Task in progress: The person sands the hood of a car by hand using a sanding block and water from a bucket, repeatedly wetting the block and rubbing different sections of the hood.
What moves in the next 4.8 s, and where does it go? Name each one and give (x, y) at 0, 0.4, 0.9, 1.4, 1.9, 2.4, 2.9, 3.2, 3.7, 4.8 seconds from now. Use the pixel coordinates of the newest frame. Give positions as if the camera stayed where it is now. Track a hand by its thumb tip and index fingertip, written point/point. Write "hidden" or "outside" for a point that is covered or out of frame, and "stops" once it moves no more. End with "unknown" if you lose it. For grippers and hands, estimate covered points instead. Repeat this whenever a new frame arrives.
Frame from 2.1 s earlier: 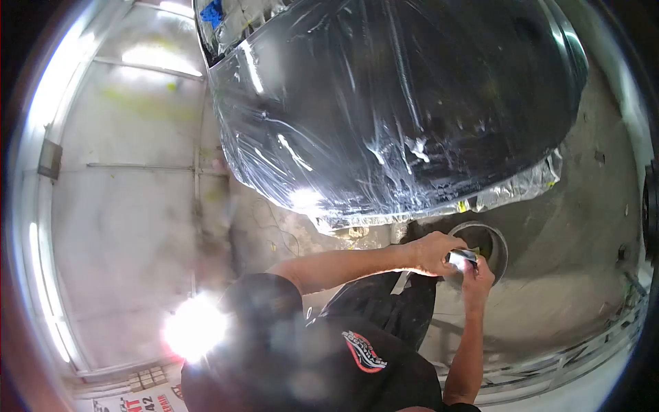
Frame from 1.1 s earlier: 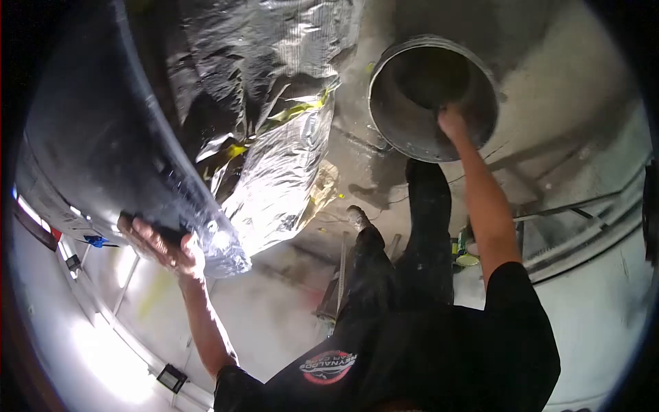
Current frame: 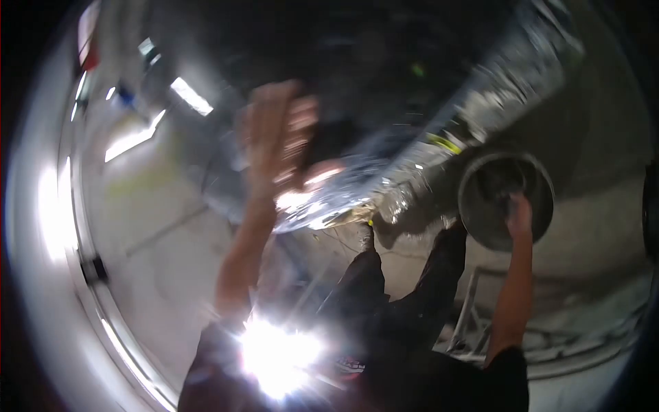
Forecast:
yellow sanding block wrapped in gray sandpaper: (514, 196) (253, 198) (226, 201) (167, 145) (173, 158) (147, 126) (174, 144) (150, 124) (148, 114) (140, 56)
left hand: (327, 156)/(301, 103) (320, 156)/(277, 102) (178, 172)/(166, 156) (177, 170)/(169, 166) (178, 168)/(169, 163) (173, 162)/(166, 160) stops
right hand: (514, 195)/(508, 189) (227, 209)/(261, 155) (235, 207)/(218, 190) (177, 155)/(164, 140) (185, 171)/(169, 155) (154, 134)/(145, 125) (188, 153)/(169, 138) (158, 134)/(150, 124) (156, 120)/(147, 113) (143, 62)/(139, 53)

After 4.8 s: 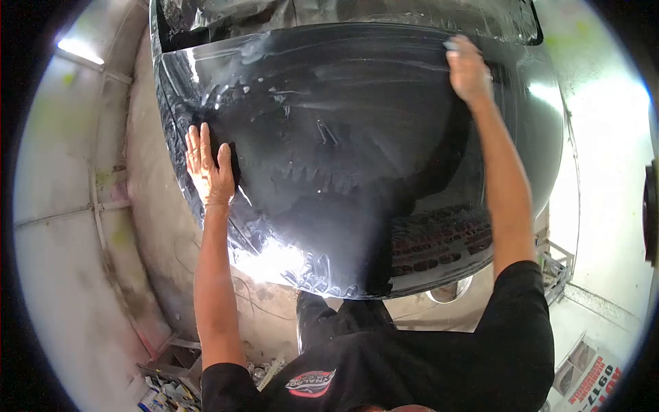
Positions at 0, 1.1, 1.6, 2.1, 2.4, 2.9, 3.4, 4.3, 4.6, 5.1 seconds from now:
yellow sanding block wrapped in gray sandpaper: (459, 51) (233, 66) (345, 80) (300, 39) (296, 53) (341, 167) (210, 85) (182, 86) (162, 63) (154, 80)
right hand: (448, 52)/(454, 38) (232, 86)/(223, 64) (342, 101)/(331, 70) (296, 53)/(285, 35) (289, 72)/(286, 48) (341, 189)/(318, 159) (217, 109)/(200, 94) (183, 103)/(177, 83) (163, 76)/(160, 62) (165, 100)/(157, 87)

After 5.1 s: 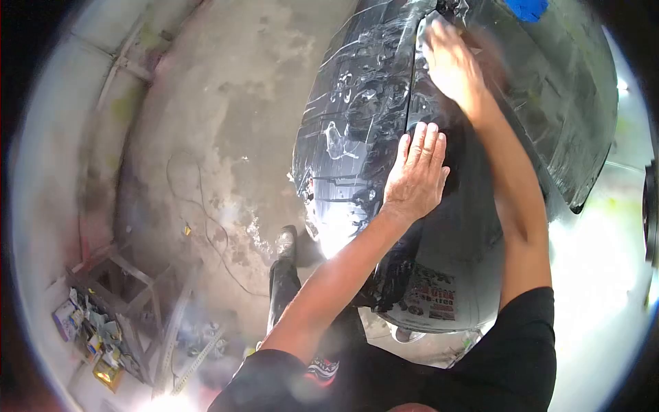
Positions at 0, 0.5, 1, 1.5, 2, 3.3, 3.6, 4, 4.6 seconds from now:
yellow sanding block wrapped in gray sandpaper: (437, 34) (430, 86) (415, 155) (428, 102) (443, 114) (448, 250) (490, 129) (418, 319) (479, 227)
left hand: (446, 170)/(438, 137) (439, 186)/(439, 155) (381, 282)/(391, 266) (338, 231)/(355, 215) (382, 207)/(396, 183) (413, 196)/(422, 169) (415, 197)/(423, 170) (427, 216)/(440, 188) (425, 221)/(447, 197)
right hand: (423, 60)/(427, 40) (416, 109)/(416, 85) (402, 178)/(405, 146) (411, 117)/(421, 91) (424, 130)/(436, 102) (428, 259)/(450, 236) (470, 132)/(489, 118) (399, 320)/(424, 313) (457, 222)/(487, 221)

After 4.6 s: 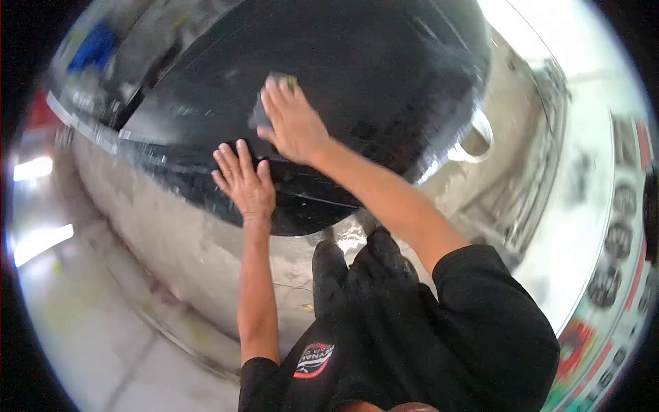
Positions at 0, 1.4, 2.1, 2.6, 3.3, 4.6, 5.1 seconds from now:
yellow sanding block wrapped in gray sandpaper: (274, 102) (363, 189) (387, 192) (389, 193) (272, 170) (403, 162) (380, 152)
left hand: (262, 160)/(238, 141) (341, 176)/(364, 160) (271, 180)/(294, 172) (275, 184)/(298, 175) (198, 174)/(208, 155) (209, 167)/(211, 135) (211, 165)/(211, 134)
right hand: (260, 132)/(269, 91) (345, 183)/(373, 184) (386, 185)/(391, 190) (386, 187)/(391, 191) (276, 178)/(286, 163) (386, 155)/(408, 157) (361, 146)/(378, 140)

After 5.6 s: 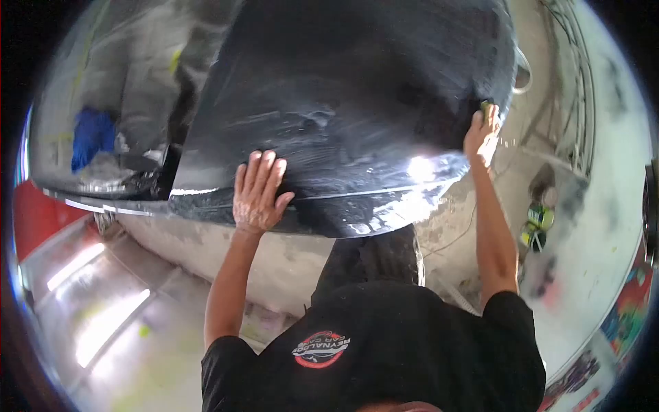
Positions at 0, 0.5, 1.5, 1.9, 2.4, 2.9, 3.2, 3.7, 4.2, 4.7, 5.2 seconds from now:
yellow sanding block wrapped in gray sandpaper: (487, 113) (379, 112) (225, 114) outside outside outside outside outside outside outside outside
left hand: (292, 192)/(277, 161) (226, 168)/(201, 155) (223, 168)/(198, 155) unknown
right hand: (475, 113)/(488, 103) (375, 132)/(361, 107) (239, 139)/(215, 116) outside outside outside outside outside outside outside outside

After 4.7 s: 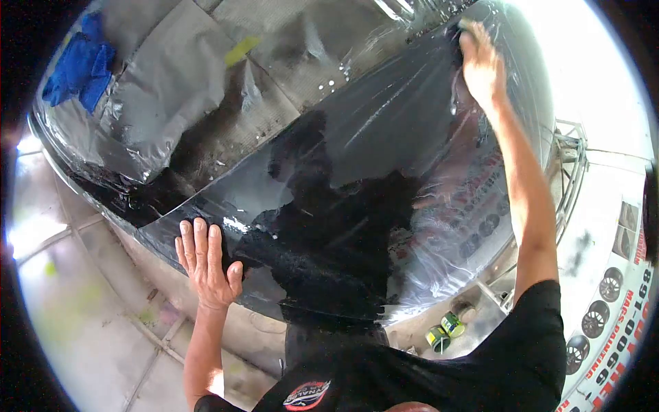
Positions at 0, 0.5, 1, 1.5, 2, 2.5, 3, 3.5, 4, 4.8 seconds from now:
yellow sanding block wrapped in gray sandpaper: (470, 32) (483, 40) (426, 54) (447, 41) (447, 41) (350, 244) (322, 187) (251, 199) (177, 242) (181, 250)
right hand: (460, 40)/(467, 24) (474, 48)/(476, 34) (406, 78)/(414, 64) (439, 51)/(444, 41) (431, 52)/(441, 39) (343, 263)/(325, 239) (328, 216)/(305, 187) (272, 222)/(236, 204) (197, 258)/(166, 245) (197, 271)/(171, 253)

